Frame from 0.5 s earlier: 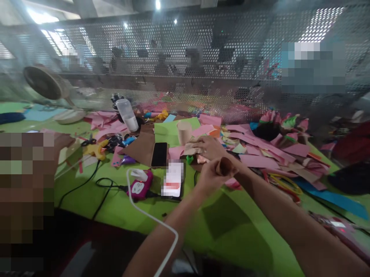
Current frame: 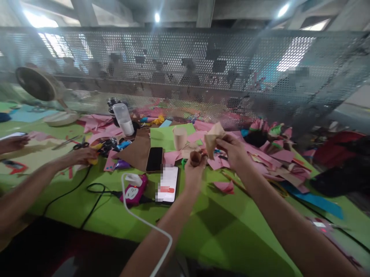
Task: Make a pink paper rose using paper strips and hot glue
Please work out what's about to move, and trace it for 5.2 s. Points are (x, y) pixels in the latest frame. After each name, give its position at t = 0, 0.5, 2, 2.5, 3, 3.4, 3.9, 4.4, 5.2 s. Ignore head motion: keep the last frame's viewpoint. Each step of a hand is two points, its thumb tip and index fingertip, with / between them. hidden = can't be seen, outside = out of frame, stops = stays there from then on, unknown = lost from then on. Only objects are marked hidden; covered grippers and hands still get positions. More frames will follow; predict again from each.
brown paper cone: (195, 158) (207, 164) (217, 171) (217, 171) (217, 173) (214, 171) (216, 173) stops
beige tissue piece: (213, 138) (233, 159) (225, 169) (221, 171) (218, 170) (217, 170) hidden hidden hidden
left hand: (210, 157)/(205, 158) (224, 171)/(216, 166) unknown
right hand: (215, 141)/(215, 142) (231, 164)/(231, 154) (219, 181)/(215, 181) (227, 175)/(222, 166) (218, 181)/(215, 177) (221, 179)/(214, 172) (215, 184)/(214, 181) (217, 183)/(215, 175) (215, 186)/(213, 184)

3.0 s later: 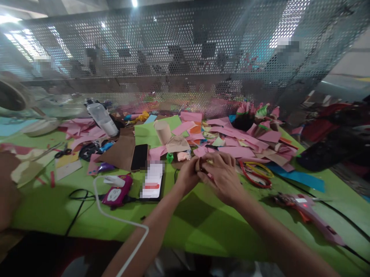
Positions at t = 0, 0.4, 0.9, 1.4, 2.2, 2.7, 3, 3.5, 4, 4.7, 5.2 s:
left hand: (203, 174)/(204, 166) (203, 170)/(200, 162) (205, 174)/(206, 161) (209, 174)/(205, 165) (207, 178)/(204, 167) (211, 179)/(203, 167) (210, 176)/(202, 166) (211, 179)/(202, 167) (211, 180)/(205, 171) (207, 175)/(202, 164) (210, 178)/(202, 168)
right hand: (198, 173)/(196, 169) (201, 171)/(193, 165) (196, 177)/(195, 174) (197, 176)/(196, 168) (196, 179)/(195, 176) (199, 173)/(197, 167) (201, 173)/(197, 165) (198, 178)/(195, 174) (195, 180)/(192, 172) (198, 176)/(195, 171) (199, 174)/(196, 168)

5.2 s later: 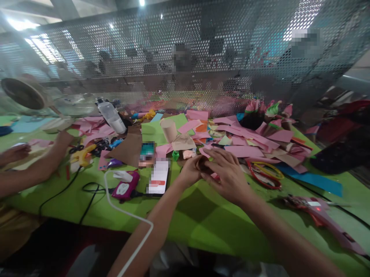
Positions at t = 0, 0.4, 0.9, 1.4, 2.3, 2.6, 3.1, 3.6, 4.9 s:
brown paper cone: (202, 164) (203, 165) (208, 175) stops
beige tissue sheet: (184, 142) (184, 142) (181, 142) (190, 136) (212, 159) (213, 159) (215, 163) (214, 163) (230, 163)
left hand: (216, 176)/(207, 165) (208, 173)/(205, 163) (213, 180)/(206, 164) (201, 153)/(195, 149) (204, 155)/(197, 141) (209, 162)/(208, 150) (209, 164)/(211, 160) (211, 162)/(210, 166) (185, 142)/(184, 140)
right hand: (204, 171)/(201, 165) (215, 157)/(210, 151) (184, 151)/(179, 146) (195, 130)/(193, 133) (218, 162)/(222, 139) (220, 163)/(217, 156) (217, 165)/(216, 163) (215, 164)/(212, 168) (218, 163)/(219, 168)

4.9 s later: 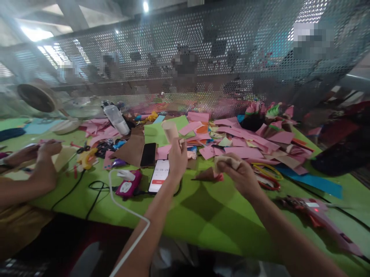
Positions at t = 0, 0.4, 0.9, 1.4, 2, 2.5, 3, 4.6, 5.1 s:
brown paper cone: (205, 175) (205, 175) (204, 163) (206, 164) (205, 165) stops
beige tissue sheet: (227, 162) (231, 153) (227, 154) (212, 163) hidden hidden (204, 163) hidden (201, 165)
left hand: (185, 143)/(185, 141) (201, 159)/(199, 148) (199, 170)/(201, 162) (208, 170)/(209, 161) (208, 171)/(209, 160) (209, 174)/(209, 164) (207, 171)/(208, 162) (208, 175)/(208, 164) (210, 172)/(207, 163)
right hand: (216, 163)/(217, 168) (227, 155)/(226, 154) (224, 156)/(229, 155) (219, 165)/(212, 162) (209, 172)/(205, 167) (205, 175)/(201, 169) (209, 170)/(203, 166) (206, 176)/(200, 168) (211, 171)/(204, 168)

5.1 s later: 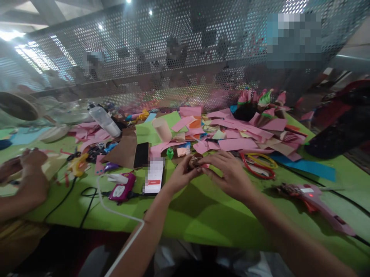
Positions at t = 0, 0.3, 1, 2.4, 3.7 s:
right hand: (203, 168)/(196, 165) (203, 169)/(199, 168) (200, 175)/(195, 170) (204, 167)/(199, 165) (197, 176)/(190, 167)

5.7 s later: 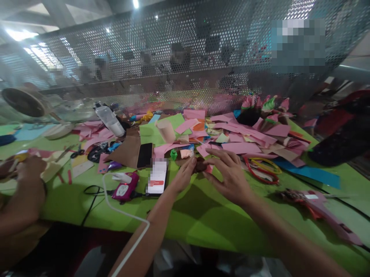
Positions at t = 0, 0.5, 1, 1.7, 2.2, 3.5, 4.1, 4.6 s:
brown paper cone: (199, 164) (190, 159) (187, 157) (190, 159) (195, 165) (192, 163) (199, 164) (202, 168)
pink folded paper rose: (209, 168) (209, 168) (202, 165) (205, 164) (207, 172) (203, 161) (219, 156) (212, 161)
beige tissue sheet: hidden (190, 157) (187, 156) (190, 158) (195, 164) (192, 162) (200, 163) hidden
left hand: (197, 158)/(204, 160) (190, 156)/(194, 153) (198, 161)/(193, 154) (203, 165)/(198, 163) (204, 173)/(201, 166) (209, 167)/(201, 162) (210, 172)/(205, 160) (214, 176)/(210, 163)
right hand: (205, 172)/(203, 167) (209, 171)/(210, 161) (213, 168)/(208, 170) (216, 163)/(209, 165) (204, 167)/(204, 169) (206, 168)/(204, 162) (213, 159)/(218, 159) (207, 165)/(209, 166)

